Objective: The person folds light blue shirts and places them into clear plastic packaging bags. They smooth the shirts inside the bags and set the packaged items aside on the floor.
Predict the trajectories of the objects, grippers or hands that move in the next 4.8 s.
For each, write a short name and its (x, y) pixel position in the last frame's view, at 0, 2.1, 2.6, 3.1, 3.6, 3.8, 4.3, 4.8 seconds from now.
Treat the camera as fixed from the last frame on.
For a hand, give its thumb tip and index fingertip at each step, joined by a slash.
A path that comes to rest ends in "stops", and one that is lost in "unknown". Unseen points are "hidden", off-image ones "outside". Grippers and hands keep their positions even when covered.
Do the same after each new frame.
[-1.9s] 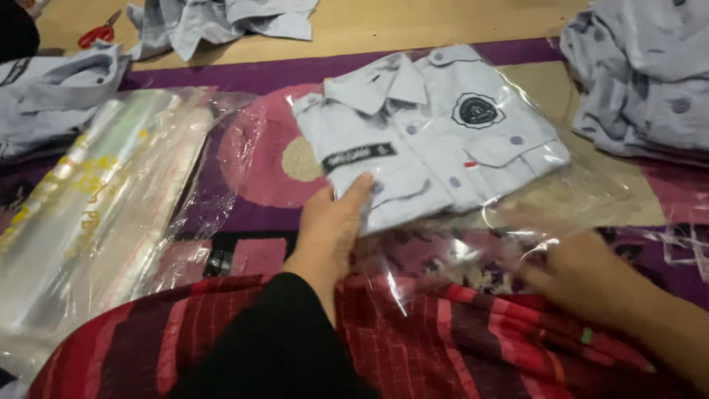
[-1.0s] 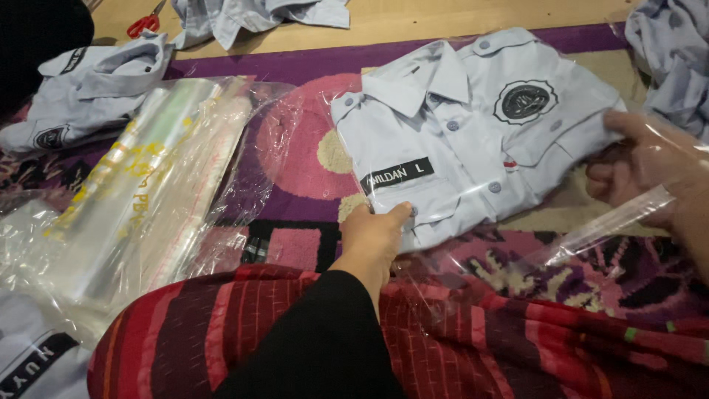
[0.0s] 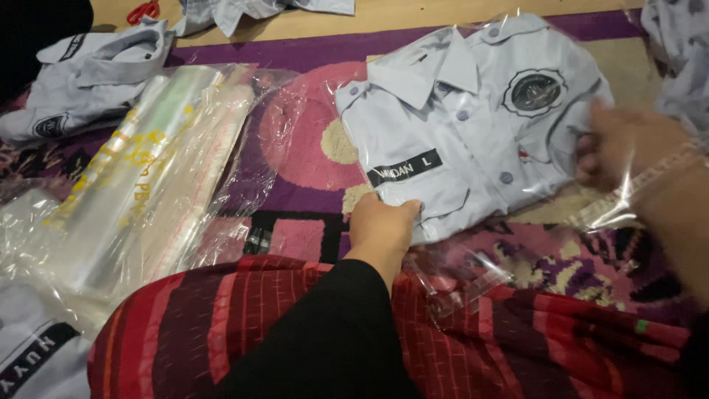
light blue shirt with WILDAN name tag: (471, 127) (498, 133) (507, 134) (505, 134) (512, 137) (511, 137) (514, 125) (479, 128)
clear plastic packaging bag: (482, 155) (505, 160) (514, 160) (520, 161) (519, 164) (520, 161) (570, 130) (485, 148)
left hand: (417, 203)/(395, 205) (422, 206)/(404, 206) (430, 198)/(410, 202) (440, 198)/(394, 149) (518, 251)/(489, 182) (518, 251)/(488, 202) outside (563, 175)/(566, 175)
right hand: (584, 113)/(595, 130) (616, 206)/(647, 170) (585, 222)/(596, 209) outside outside outside (674, 198)/(680, 169) (656, 198)/(627, 213)

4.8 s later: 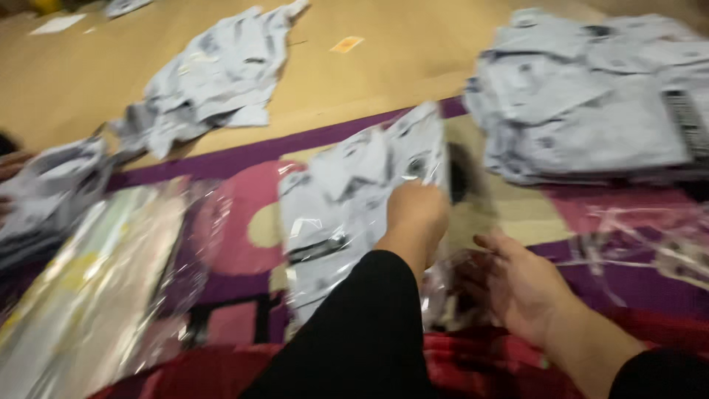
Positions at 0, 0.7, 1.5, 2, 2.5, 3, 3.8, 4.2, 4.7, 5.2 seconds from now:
light blue shirt with WILDAN name tag: (360, 205) (301, 204) (352, 244) (363, 201) (355, 175) (355, 180) stops
clear plastic packaging bag: (360, 222) (291, 230) (343, 270) (353, 227) (353, 201) (353, 205) (342, 210) stops
left hand: (428, 228)/(433, 226) (205, 233)/(230, 209) (257, 281)/(254, 281) (266, 272)/(262, 276) (269, 253)/(273, 245) (269, 289)/(269, 293) (265, 330)/(269, 330) (266, 325)/(269, 325) (274, 320)/(276, 325) (303, 309)/(293, 306)
right hand: (480, 234)/(467, 248) (371, 254)/(350, 255) (443, 213)/(446, 232) (481, 208)/(479, 207) (518, 221)/(504, 222) (494, 225)/(503, 213) (284, 317)/(286, 307) (292, 316)/(296, 306) (290, 314)/(291, 302) (289, 318)/(294, 311)

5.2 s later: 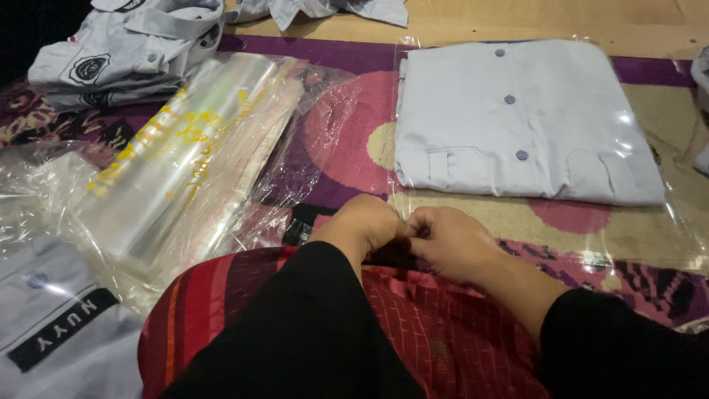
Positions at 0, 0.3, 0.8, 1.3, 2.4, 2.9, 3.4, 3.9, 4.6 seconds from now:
clear plastic packaging bag: (525, 149) (525, 149) (527, 147) (529, 146) (552, 162) (546, 164) (558, 166) (573, 170) (562, 170)
thin clear adhesive backing strip: hidden hidden (402, 225) (427, 224) (578, 254) (667, 246) outside outside outside
left hand: (412, 241)/(398, 233) (421, 220)/(395, 226) (404, 239)/(387, 232) (400, 228)/(396, 230) (544, 250)/(535, 240) (548, 277)/(538, 247) (599, 298)/(561, 257) (675, 329)/(624, 266) (525, 244)/(520, 240)
right hand: (405, 245)/(407, 239) (411, 246)/(408, 241) (411, 249)/(411, 246) (465, 224)/(473, 229) (594, 259)/(593, 266) outside outside outside outside

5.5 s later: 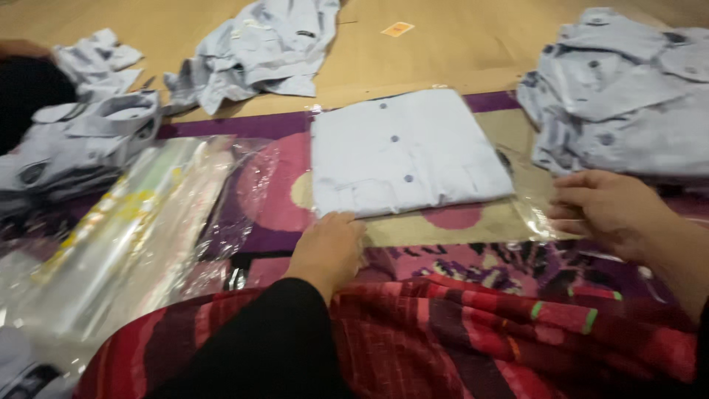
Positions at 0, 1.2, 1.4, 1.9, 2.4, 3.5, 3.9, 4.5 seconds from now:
clear plastic packaging bag: (412, 177) (408, 178) (409, 176) (410, 169) (412, 163) (406, 163) stops
left hand: (348, 246)/(360, 236) (319, 268)/(336, 240) (325, 252)/(329, 234) (319, 230)/(321, 236) (310, 207)/(318, 225) (294, 215)/(289, 214) (407, 202)/(390, 168) (410, 221)/(383, 182)
right hand: (556, 195)/(557, 190) (551, 239)/(512, 210) (547, 229)/(520, 216) (533, 185)/(530, 198) (539, 169)/(536, 177) (524, 171)/(529, 178) (470, 185)/(481, 172) (454, 189)/(471, 164)

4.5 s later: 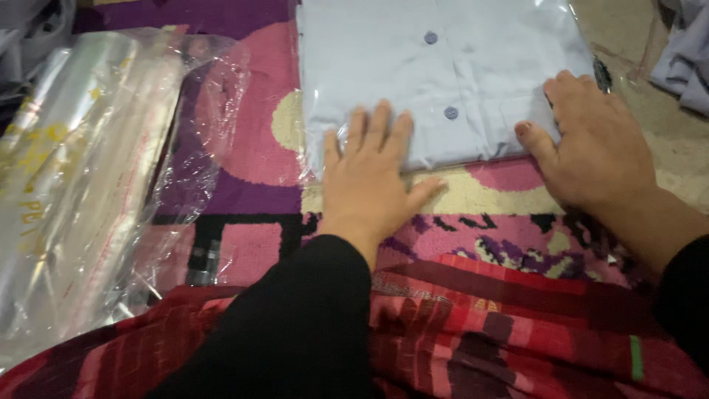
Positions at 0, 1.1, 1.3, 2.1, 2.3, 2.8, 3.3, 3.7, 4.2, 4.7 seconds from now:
light blue shirt with WILDAN name tag: (443, 78) (432, 62) outside (443, 106) (441, 107) (444, 113) (379, 92) (118, 97) outside outside
clear plastic packaging bag: (443, 83) (426, 70) outside (443, 105) (441, 105) (444, 112) (381, 92) (129, 94) outside outside
left hand: (445, 177)/(406, 110) (505, 90)/(491, 31) outside (282, 160)/(281, 174) (271, 156)/(260, 178) (305, 114)/(292, 150) (167, 109)/(199, 145) outside outside (205, 252)/(206, 237)
right hand: (518, 124)/(548, 80) (602, 80)/(527, 125) (574, 93)/(520, 140) (562, 153)/(572, 157) (581, 140)/(582, 166) (585, 127)/(605, 146) (559, 61)/(579, 80) (263, 13)/(319, 28) outside (134, 291)/(152, 242)

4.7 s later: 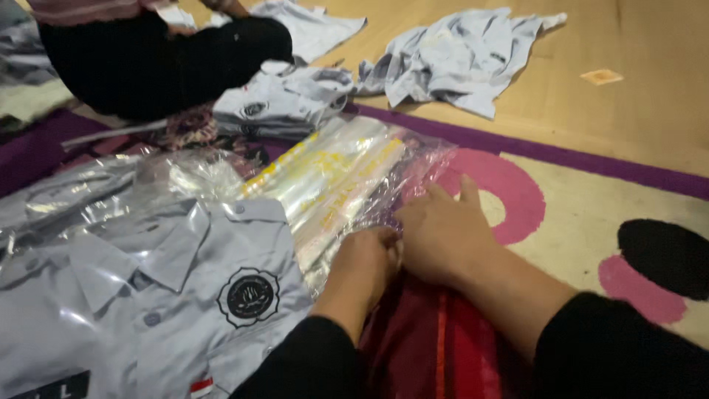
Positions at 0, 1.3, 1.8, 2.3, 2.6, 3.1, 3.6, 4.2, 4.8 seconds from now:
clear plastic packaging bag: hidden hidden hidden (354, 186) (366, 188) (404, 194) (476, 197) (526, 245) (529, 271)
left hand: (402, 251)/(400, 243) (341, 198)/(337, 203) (326, 202)/(315, 206) (334, 192)/(330, 195) (382, 208)/(382, 208) (380, 197)/(361, 209) (527, 190)/(514, 214) (526, 244)/(525, 218) (520, 237)/(505, 206)
right hand: (392, 245)/(402, 226) (363, 224)/(364, 216) (369, 228)/(366, 217) (364, 213)/(365, 209) (377, 188)/(389, 202) (448, 175)/(448, 184) (573, 204)/(561, 213) (621, 285)/(615, 269) (620, 299)/(609, 286)

